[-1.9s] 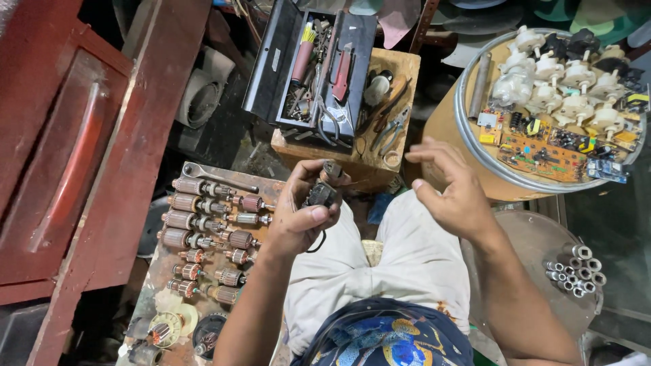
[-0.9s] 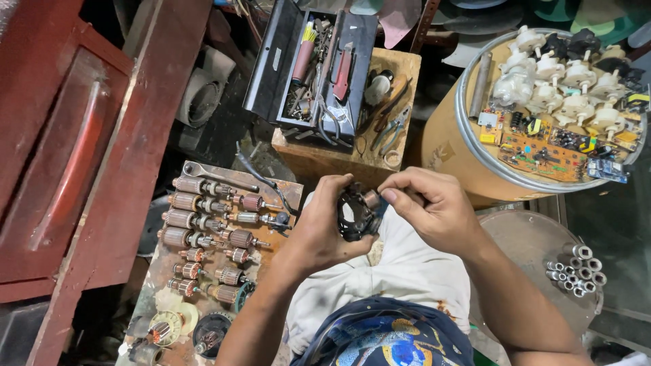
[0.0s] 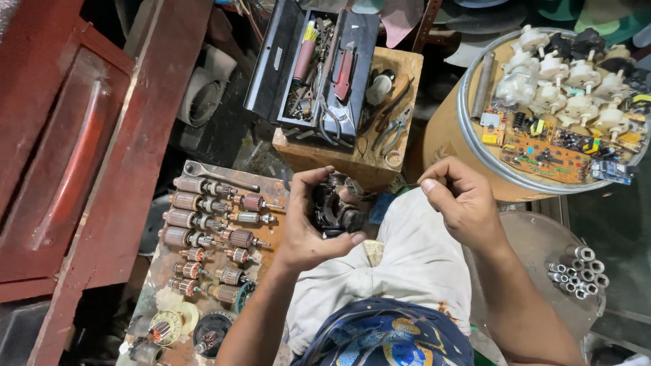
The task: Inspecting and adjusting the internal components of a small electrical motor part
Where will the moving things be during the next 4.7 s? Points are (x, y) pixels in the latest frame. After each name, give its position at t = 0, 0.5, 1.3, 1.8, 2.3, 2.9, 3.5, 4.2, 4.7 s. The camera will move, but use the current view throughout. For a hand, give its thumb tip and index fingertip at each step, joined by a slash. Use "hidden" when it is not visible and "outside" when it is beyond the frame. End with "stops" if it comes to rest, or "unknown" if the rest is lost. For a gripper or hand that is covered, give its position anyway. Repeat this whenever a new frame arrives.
small black motor stator with copper coils: (338, 205) (356, 220) (341, 213) (339, 200) (343, 205) (351, 208) (352, 206) (356, 226) (334, 199)
left hand: (367, 242)/(332, 175) (373, 262)/(355, 191) (356, 256)/(334, 180) (356, 221)/(329, 169) (373, 234)/(331, 172) (372, 231)/(336, 176) (373, 229)/(336, 175) (372, 276)/(358, 195) (359, 228)/(325, 171)
right hand: (427, 183)/(422, 185) (381, 209)/(371, 186) (410, 186)/(407, 190) (448, 175)/(440, 179) (398, 197)/(388, 172) (378, 203)/(375, 205) (382, 202)/(378, 202) (396, 175)/(385, 175) (409, 187)/(400, 186)

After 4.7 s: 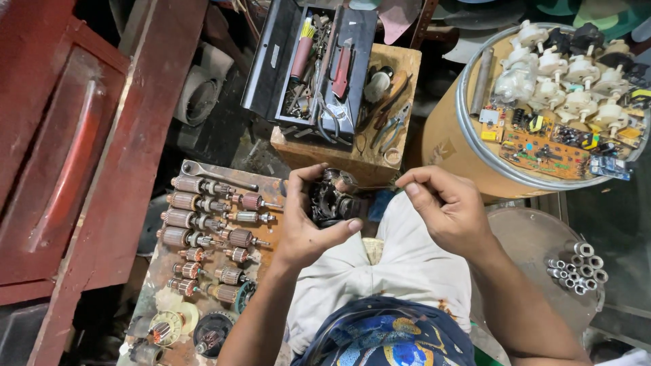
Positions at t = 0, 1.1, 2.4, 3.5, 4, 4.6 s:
small black motor stator with copper coils: (333, 198) (345, 208) (328, 199) (344, 207) (357, 231) (317, 197)
left hand: (358, 228)/(323, 170) (363, 247)/(339, 179) (361, 224)/(316, 169) (365, 236)/(337, 177) (371, 269)/(360, 195) (334, 227)/(312, 170)
right hand: (408, 186)/(399, 185) (379, 212)/(368, 186) (417, 192)/(413, 194) (401, 205)/(395, 210) (401, 170)/(399, 170) (428, 165)/(425, 166)

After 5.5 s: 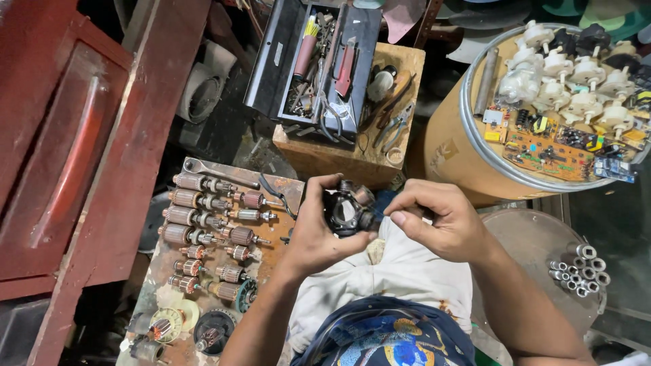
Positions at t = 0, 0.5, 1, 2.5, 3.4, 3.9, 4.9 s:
small black motor stator with copper coils: (349, 209) (351, 207) (355, 214) (352, 211) (363, 231) (318, 192) (341, 204)
left hand: (371, 238)/(343, 180) (378, 241)/(344, 179) (386, 253)/(349, 187) (375, 224)/(337, 183) (383, 272)/(368, 196) (327, 212)/(317, 167) (370, 231)/(335, 175)
right hand: (393, 216)/(390, 220) (408, 206)/(408, 212) (389, 214)/(375, 208) (382, 206)/(377, 201) (388, 173)/(381, 171) (416, 192)/(409, 192) (390, 221)/(389, 223)

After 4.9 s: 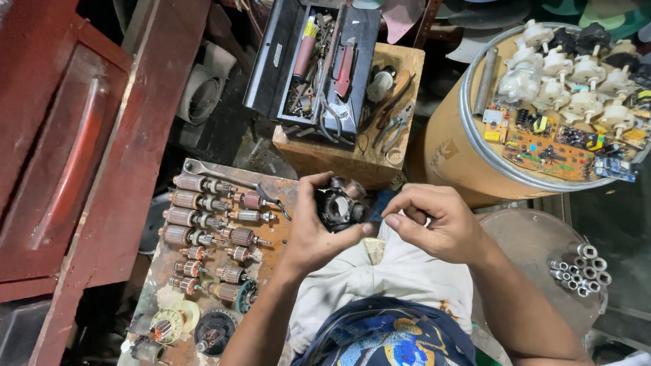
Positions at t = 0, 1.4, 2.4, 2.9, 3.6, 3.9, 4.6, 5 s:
small black motor stator with copper coils: (341, 204) (347, 210) (331, 204) (352, 222) (358, 223) (365, 223) (361, 215) (339, 203)
left hand: (370, 231)/(335, 176) (365, 245)/(338, 183) (353, 231)/(327, 176) (369, 265)/(352, 194) (368, 258)/(357, 192) (363, 242)/(366, 185) (355, 234)/(357, 180) (358, 230)/(328, 174)
right hand: (389, 222)/(389, 224) (378, 215)/(369, 191) (412, 192)/(406, 196) (382, 204)/(377, 203) (382, 201)/(378, 203) (384, 209)/(378, 206) (371, 199)/(365, 201) (385, 213)/(379, 216)

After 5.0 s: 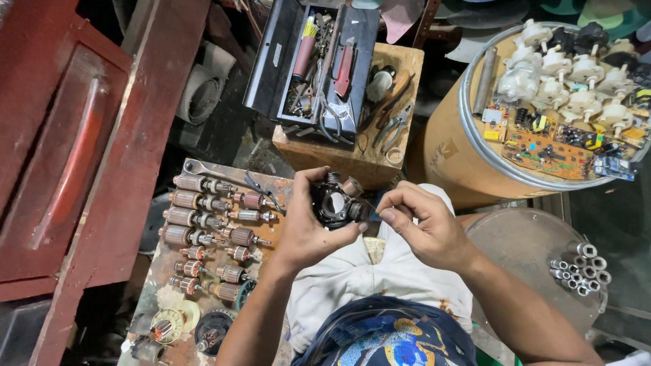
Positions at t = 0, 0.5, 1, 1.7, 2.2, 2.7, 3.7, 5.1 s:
small black motor stator with copper coils: (339, 201) (360, 233) (327, 197) (348, 208) (355, 223) (327, 198) (354, 219) (344, 214)
left hand: (358, 228)/(328, 172) (372, 272)/(363, 198) (354, 216)/(318, 170) (373, 236)/(338, 178) (372, 267)/(356, 194) (346, 221)/(316, 174) (368, 248)/(348, 188) (363, 254)/(340, 187)
right hand: (385, 211)/(379, 214) (406, 154)/(398, 157) (435, 159)/(428, 159) (376, 209)/(376, 203) (383, 181)/(380, 180) (407, 193)/(405, 195) (382, 215)/(382, 217) (371, 216)/(369, 198)

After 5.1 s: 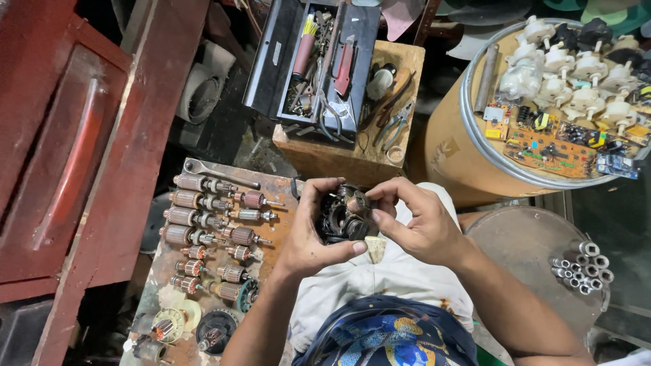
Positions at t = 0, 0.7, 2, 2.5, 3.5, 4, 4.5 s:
left hand: (363, 254)/(340, 186) (359, 261)/(341, 189) (364, 227)/(330, 176) (349, 252)/(346, 188) (322, 192)/(349, 206) (328, 206)/(354, 194) (361, 229)/(327, 183)
right hand: (371, 216)/(369, 198) (375, 214)/(370, 212) (384, 210)/(378, 208) (390, 196)/(377, 172) (365, 202)/(369, 202) (367, 202)/(366, 200) (368, 204)/(365, 198)

